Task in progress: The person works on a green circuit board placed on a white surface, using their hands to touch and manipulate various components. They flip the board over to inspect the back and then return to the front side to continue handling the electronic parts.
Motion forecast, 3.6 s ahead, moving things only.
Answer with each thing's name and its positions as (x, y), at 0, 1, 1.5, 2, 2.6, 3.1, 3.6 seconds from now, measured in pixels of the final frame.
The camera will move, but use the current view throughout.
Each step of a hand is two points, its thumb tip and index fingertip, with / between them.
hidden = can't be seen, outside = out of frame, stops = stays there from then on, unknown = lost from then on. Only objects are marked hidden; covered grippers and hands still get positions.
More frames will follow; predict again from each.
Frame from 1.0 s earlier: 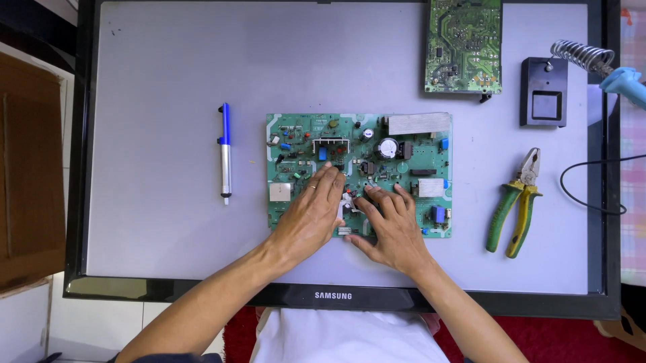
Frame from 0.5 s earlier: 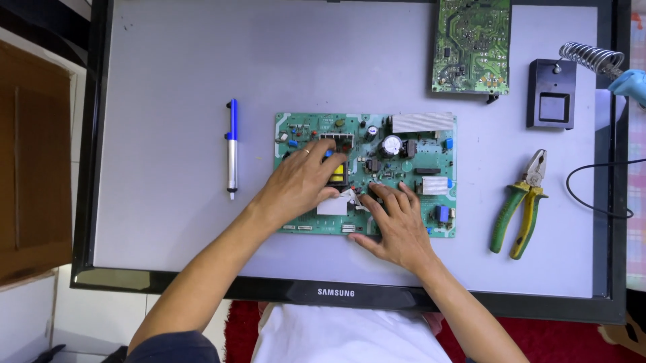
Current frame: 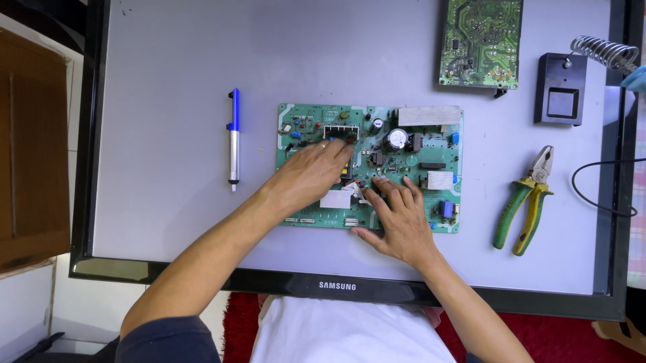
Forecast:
left hand: (337, 178)/(347, 152) (331, 189)/(344, 155) (347, 177)/(350, 152) (335, 187)/(345, 160) (339, 207)/(347, 165) (341, 208)/(347, 156) (341, 176)/(349, 148)

